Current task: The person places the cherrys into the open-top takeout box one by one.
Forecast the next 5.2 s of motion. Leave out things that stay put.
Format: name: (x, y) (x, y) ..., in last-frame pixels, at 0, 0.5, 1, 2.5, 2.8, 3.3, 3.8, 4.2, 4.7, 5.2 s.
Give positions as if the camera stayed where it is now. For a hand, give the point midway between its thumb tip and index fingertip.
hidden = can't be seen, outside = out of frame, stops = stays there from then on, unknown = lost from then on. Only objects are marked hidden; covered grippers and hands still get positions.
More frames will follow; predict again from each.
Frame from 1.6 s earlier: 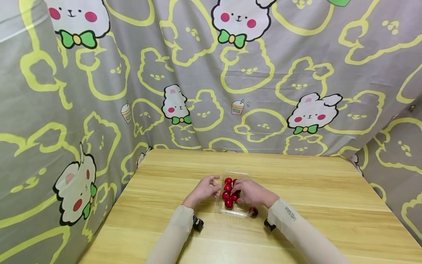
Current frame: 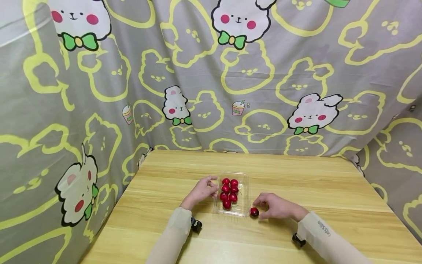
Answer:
red cherry: (254, 212) (254, 210) (259, 202) (251, 190) (249, 189) (242, 191) (238, 197) (236, 202) stops
right hand: (257, 214) (253, 215) (259, 208) (251, 194) (247, 191) (241, 193) (238, 200) (236, 205) stops

